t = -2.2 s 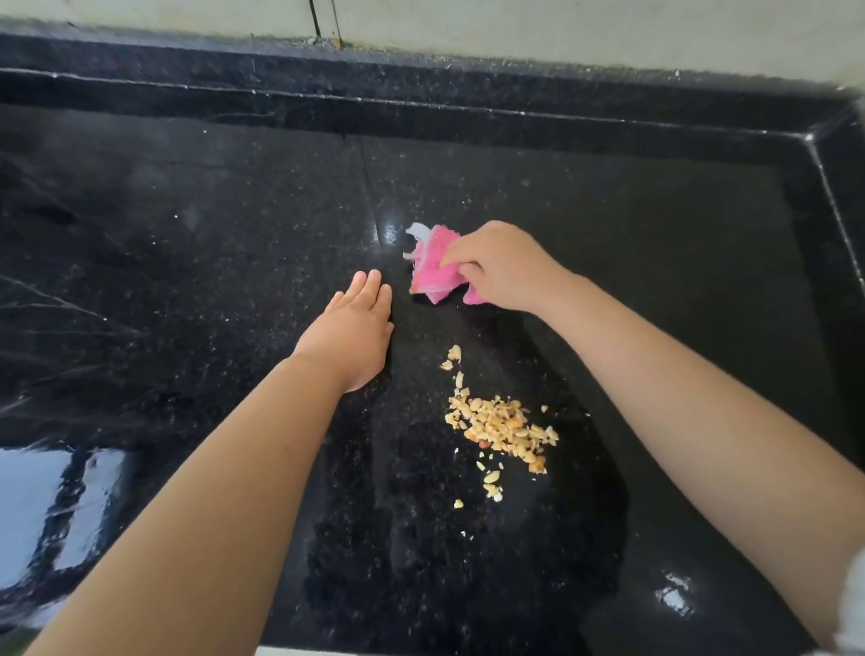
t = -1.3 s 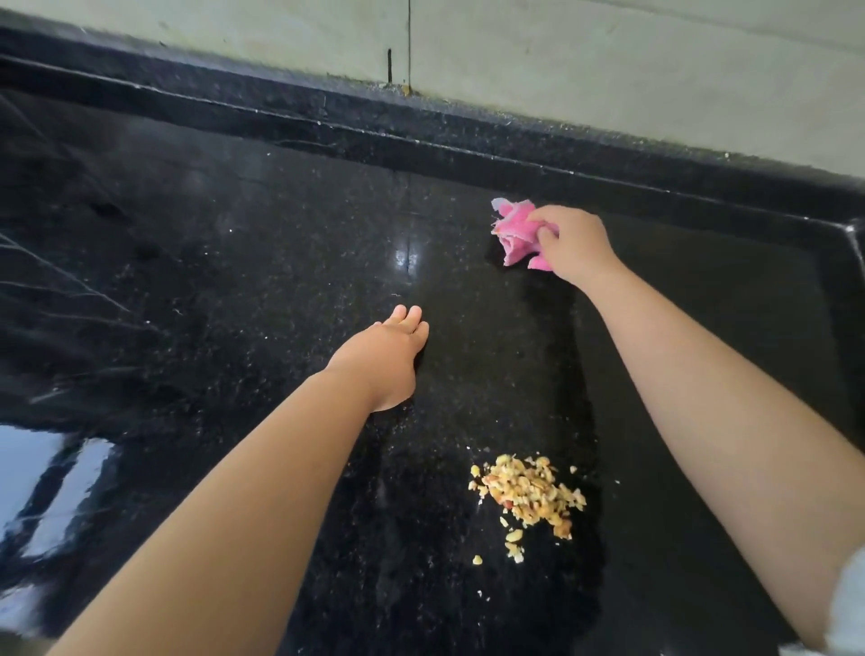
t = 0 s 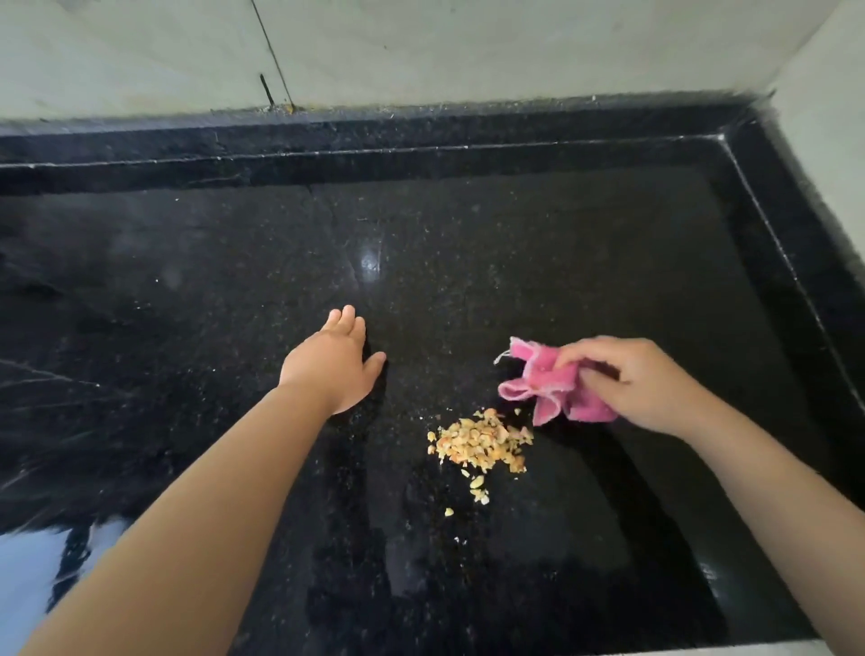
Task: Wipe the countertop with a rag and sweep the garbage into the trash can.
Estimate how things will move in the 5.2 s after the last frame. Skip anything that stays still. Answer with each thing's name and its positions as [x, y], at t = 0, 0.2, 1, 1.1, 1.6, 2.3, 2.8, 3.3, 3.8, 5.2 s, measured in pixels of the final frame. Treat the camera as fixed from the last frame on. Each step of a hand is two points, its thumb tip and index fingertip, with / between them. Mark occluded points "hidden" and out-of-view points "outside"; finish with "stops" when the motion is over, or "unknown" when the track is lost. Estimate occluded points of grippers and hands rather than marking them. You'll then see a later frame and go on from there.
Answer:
pink rag: [554, 384] [611, 333] [537, 382] [512, 393] [466, 543] [429, 435] [479, 522] [492, 438] [348, 369] [193, 369]
pile of peanut crumbs: [480, 445] [480, 445] [480, 445] [479, 444] [435, 548] [450, 561] stops
left hand: [379, 347]/[358, 308] [381, 345]/[368, 303] [343, 433]/[358, 379] [344, 435]/[359, 381] [340, 435]/[354, 381] [303, 436]/[356, 383] [313, 499]/[322, 438] [231, 545]/[218, 486] [87, 484]/[74, 441] [88, 438]/[86, 393]
right hand: [574, 371]/[537, 372] [637, 331]/[604, 314] [555, 385]/[539, 367] [528, 396]/[510, 382] [481, 535]/[456, 549] [452, 428]/[431, 441] [501, 502]/[475, 528] [514, 433]/[497, 444] [346, 351]/[353, 353] [221, 336]/[184, 372]

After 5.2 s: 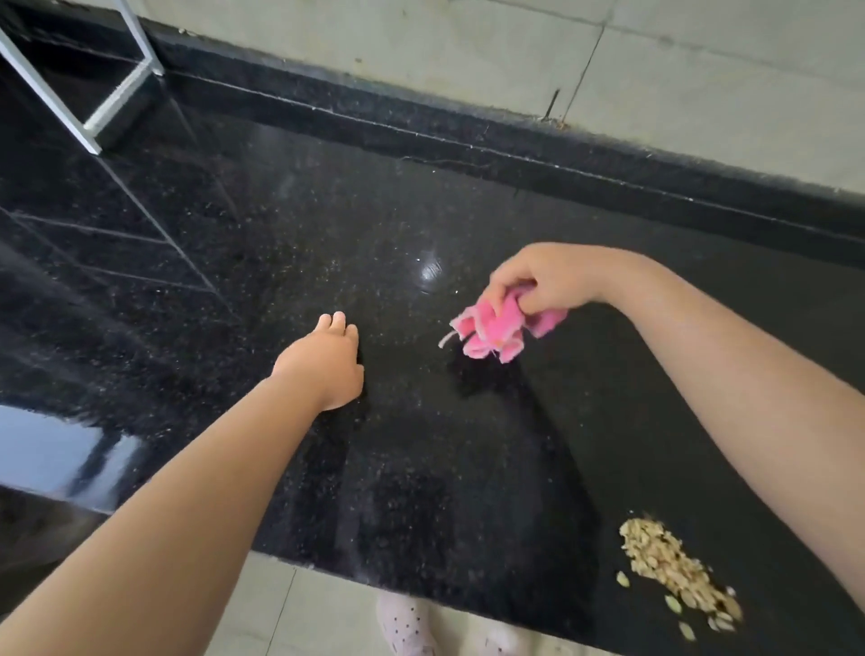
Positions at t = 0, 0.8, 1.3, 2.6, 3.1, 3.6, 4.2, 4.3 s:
pink rag: [500, 323] [546, 459] [704, 492] hidden hidden hidden hidden hidden
left hand: [356, 354]/[347, 315] [390, 362]/[364, 338] [567, 481]/[550, 428] unknown
right hand: [528, 303]/[502, 324] [589, 440]/[584, 460] [765, 510]/[742, 517] unknown

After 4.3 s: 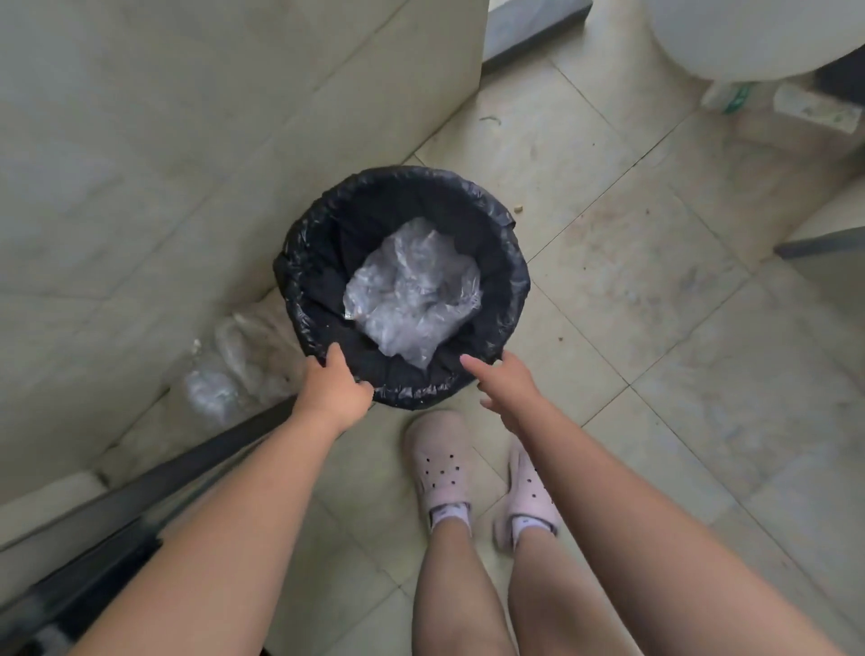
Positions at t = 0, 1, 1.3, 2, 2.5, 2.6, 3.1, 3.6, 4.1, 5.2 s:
trash can with black liner: [403, 287] outside hidden hidden hidden hidden outside outside outside outside

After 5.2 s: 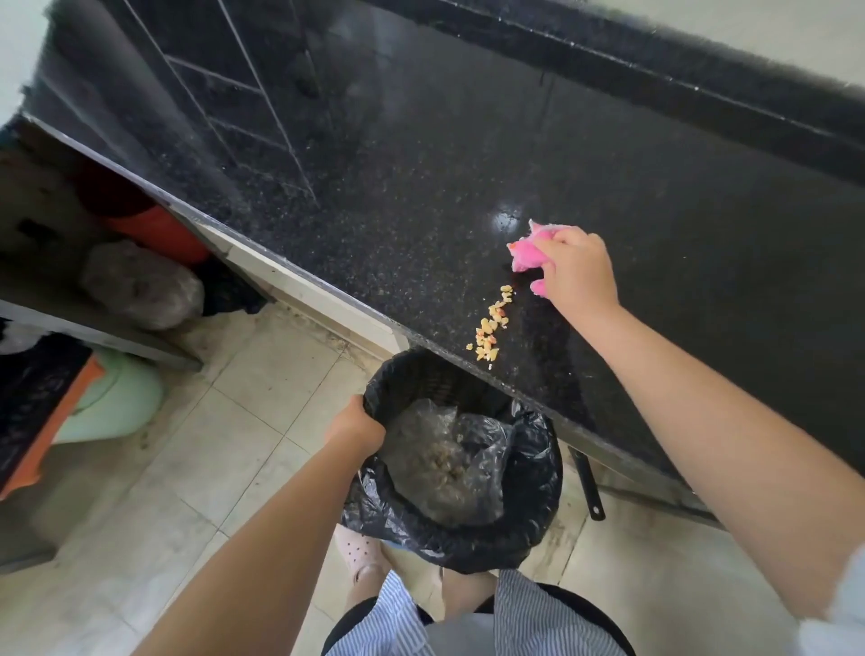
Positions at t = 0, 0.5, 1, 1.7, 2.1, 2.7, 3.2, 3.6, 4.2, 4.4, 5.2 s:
pink rag: [535, 253] [448, 444] [573, 372] [453, 315] [350, 476] outside outside outside outside outside outside
pile of peanut crumbs: [491, 330] [471, 414] [452, 499] [392, 487] outside hidden hidden outside outside outside hidden
trash can with black liner: [457, 460] [447, 460] [451, 463] [426, 462] [357, 482] outside outside outside outside outside hidden
left hand: [369, 433]/[366, 407] [365, 433]/[360, 401] [368, 436]/[365, 406] [337, 447]/[336, 420] [256, 499]/[250, 452] outside outside outside outside outside outside
right hand: [547, 259]/[534, 238] [456, 480]/[441, 438] [593, 384]/[576, 361] [447, 335]/[458, 307] [354, 478]/[349, 473] outside outside outside outside outside outside

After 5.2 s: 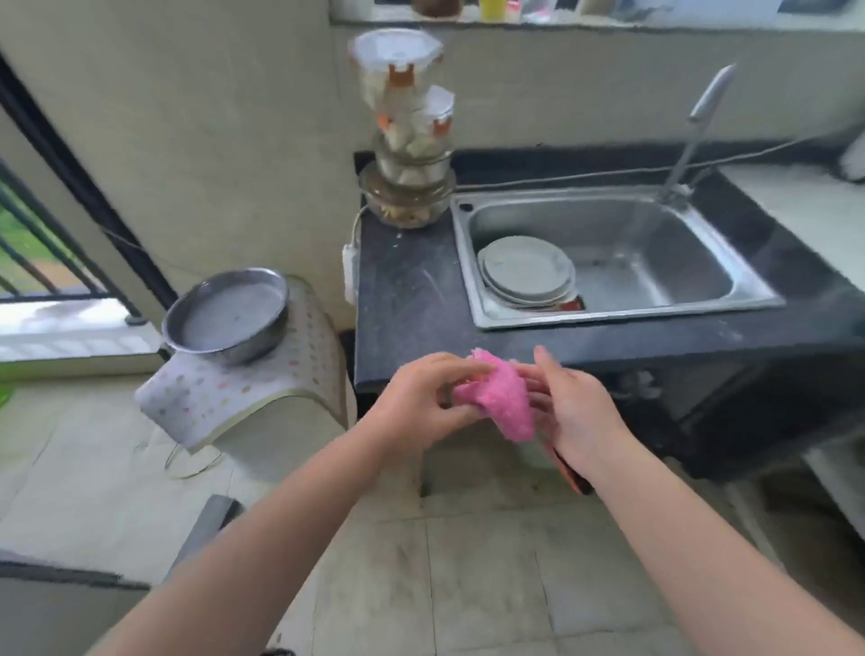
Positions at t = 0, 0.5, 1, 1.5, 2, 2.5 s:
pink rag: [499, 395] outside outside outside outside outside
left hand: [495, 415]/[491, 375] outside outside outside [818, 10]/[809, 9] [826, 29]/[813, 29]
right hand: [531, 350]/[504, 372] outside outside outside outside/[846, 7] outside

